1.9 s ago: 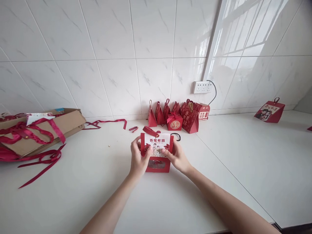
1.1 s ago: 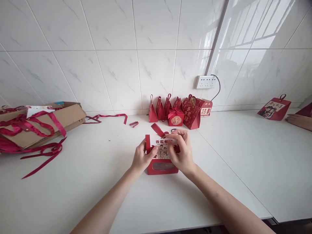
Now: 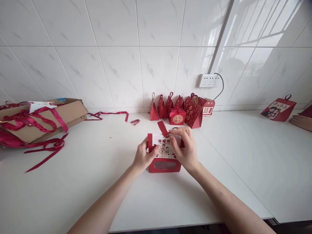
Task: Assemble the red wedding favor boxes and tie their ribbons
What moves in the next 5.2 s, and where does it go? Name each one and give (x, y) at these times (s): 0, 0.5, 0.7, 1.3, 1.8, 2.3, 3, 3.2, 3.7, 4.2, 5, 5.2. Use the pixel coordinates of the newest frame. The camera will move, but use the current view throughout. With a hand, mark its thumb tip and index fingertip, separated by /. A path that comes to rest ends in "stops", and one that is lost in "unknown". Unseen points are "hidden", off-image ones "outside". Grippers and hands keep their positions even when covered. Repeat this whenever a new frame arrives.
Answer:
right hand: (172, 136)/(169, 133) (172, 137)/(170, 136) (170, 139)/(170, 137) (170, 137)/(169, 138) (169, 138)/(170, 139) (168, 139)/(172, 139) (172, 137)/(169, 138) (172, 138)/(170, 138) stops

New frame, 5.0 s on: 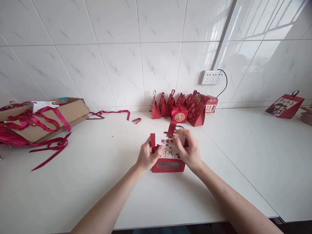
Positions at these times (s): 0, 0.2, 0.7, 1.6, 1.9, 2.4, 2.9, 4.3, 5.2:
right hand: (175, 136)/(175, 135) (175, 135)/(175, 136) (172, 137)/(174, 134) (170, 137)/(171, 126) (171, 137)/(175, 127) (173, 138)/(178, 129) (173, 137)/(170, 136) (175, 139)/(188, 130) (173, 140)/(179, 138)

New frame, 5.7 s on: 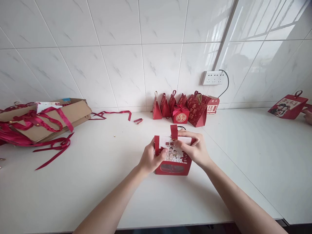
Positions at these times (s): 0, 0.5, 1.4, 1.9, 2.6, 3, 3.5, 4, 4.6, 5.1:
right hand: (175, 140)/(172, 141) (171, 142)/(173, 140) (178, 136)/(175, 139) (178, 138)/(179, 141) (177, 140)/(179, 142) (177, 139)/(178, 142) (174, 141)/(178, 141) (173, 141)/(176, 140) (173, 139)/(175, 139) (178, 133)/(176, 139)

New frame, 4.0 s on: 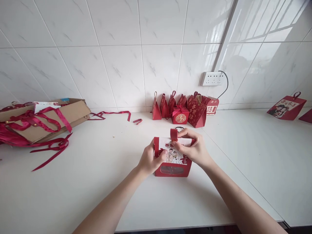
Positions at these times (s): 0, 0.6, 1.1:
right hand: (172, 142)/(176, 141) (173, 140)/(174, 140) (178, 134)/(175, 139)

